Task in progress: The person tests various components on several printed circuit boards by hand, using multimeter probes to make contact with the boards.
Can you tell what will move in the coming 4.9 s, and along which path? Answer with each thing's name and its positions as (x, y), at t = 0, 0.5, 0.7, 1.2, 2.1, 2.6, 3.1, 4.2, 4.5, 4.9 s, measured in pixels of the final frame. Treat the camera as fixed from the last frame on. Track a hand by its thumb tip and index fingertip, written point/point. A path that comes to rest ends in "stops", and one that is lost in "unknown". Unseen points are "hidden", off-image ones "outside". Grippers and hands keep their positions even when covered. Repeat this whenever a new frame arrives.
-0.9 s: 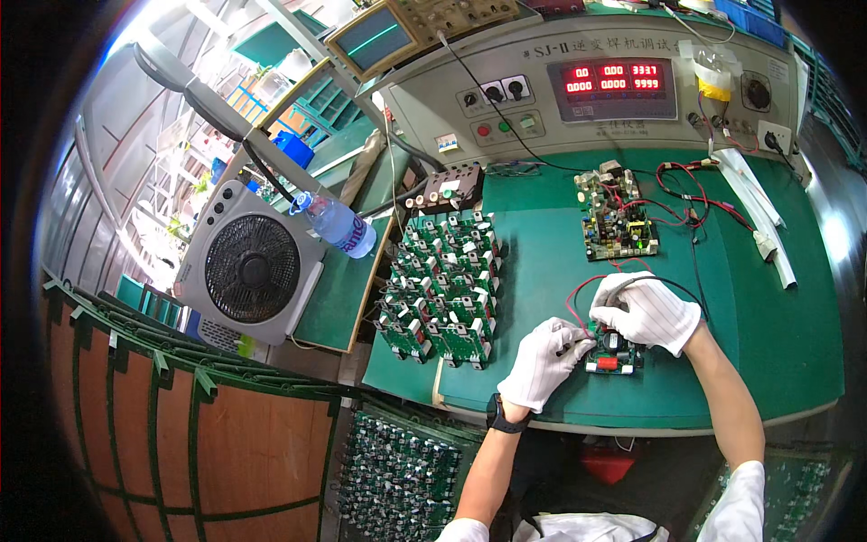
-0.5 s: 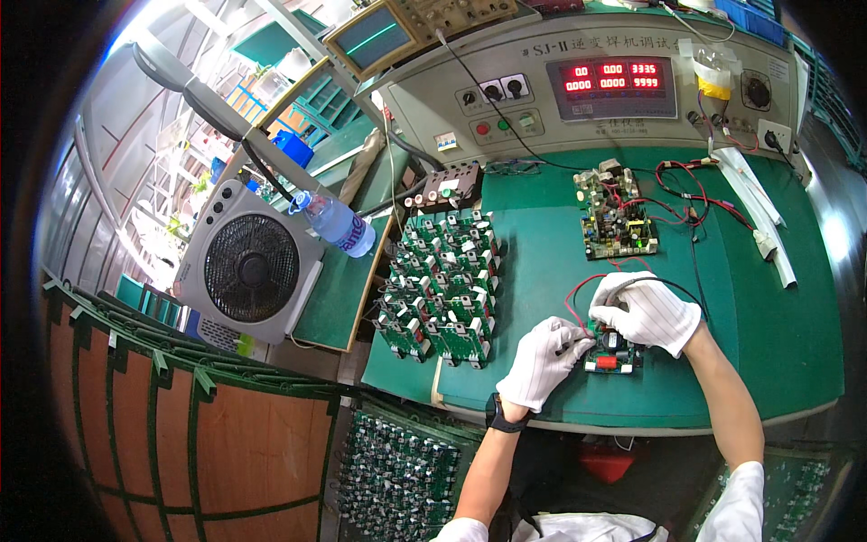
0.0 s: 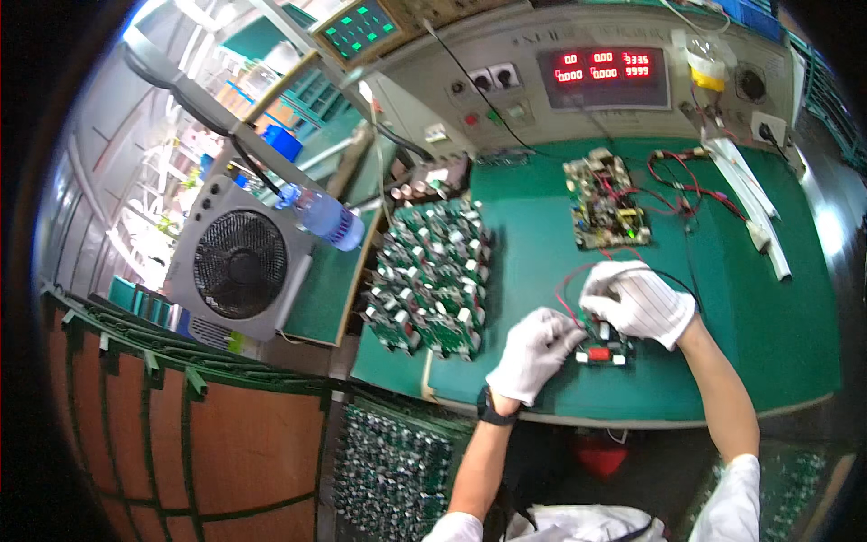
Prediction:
small green circuit board with red capacitors: (603, 344) (603, 344) (603, 344) (603, 344) (603, 344) (603, 344) (603, 344) (583, 341) (553, 319) (529, 275)
gray test probe with black cable: (599, 289) (600, 314) (596, 313) (596, 324) (738, 279) (735, 288) stops
red test lead with white tip: (562, 286) (553, 282) (555, 282) (557, 288) (693, 360) stops
red power wires with white connector: (622, 252) (622, 252) (622, 252) (622, 252) (622, 252) (640, 268) (648, 271) (637, 275) stops
left hand: (582, 334)/(572, 329) (571, 332)/(565, 324) (568, 330)/(559, 328) (572, 337)/(566, 331) (701, 431)/(689, 421) (641, 336)/(633, 321) (619, 346)/(608, 294) (578, 349)/(585, 313) (557, 324)/(549, 295) (515, 287)/(517, 267)
right hand: (589, 309)/(591, 299) (583, 338)/(586, 321) (585, 346)/(583, 330) (585, 349)/(590, 338) (734, 272)/(726, 271) (649, 332)/(645, 317) (675, 319)/(668, 289) (590, 329)/(592, 304) (569, 302)/(560, 259) (528, 247)/(509, 206)

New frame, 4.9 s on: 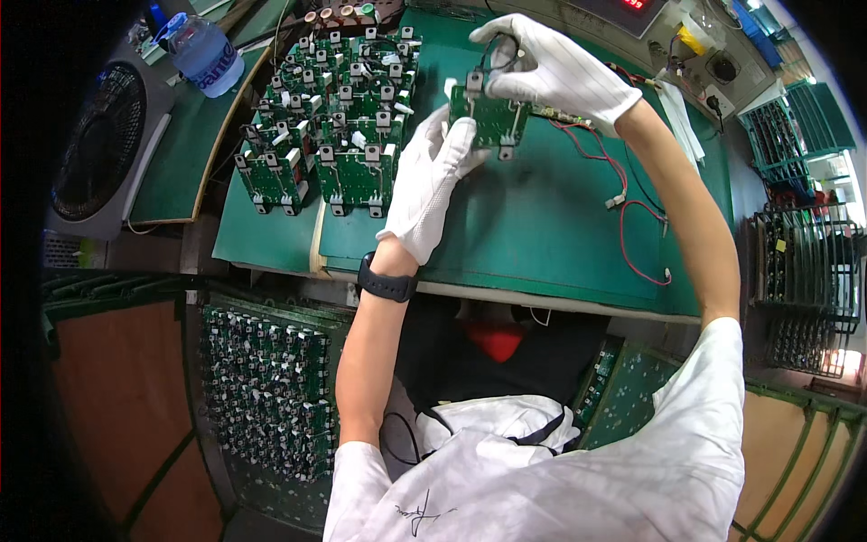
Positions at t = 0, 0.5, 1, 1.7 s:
small green circuit board with red capacitors: (488, 117) (462, 64) (462, 65) (464, 56)
left hand: (464, 127)/(454, 112) (506, 195)/(497, 155) (506, 198)/(502, 166) (504, 195)/(502, 169)
right hand: (493, 86)/(479, 41) (461, 40)/(464, 10) (455, 27)/(469, 8) (495, 28)/(482, 17)

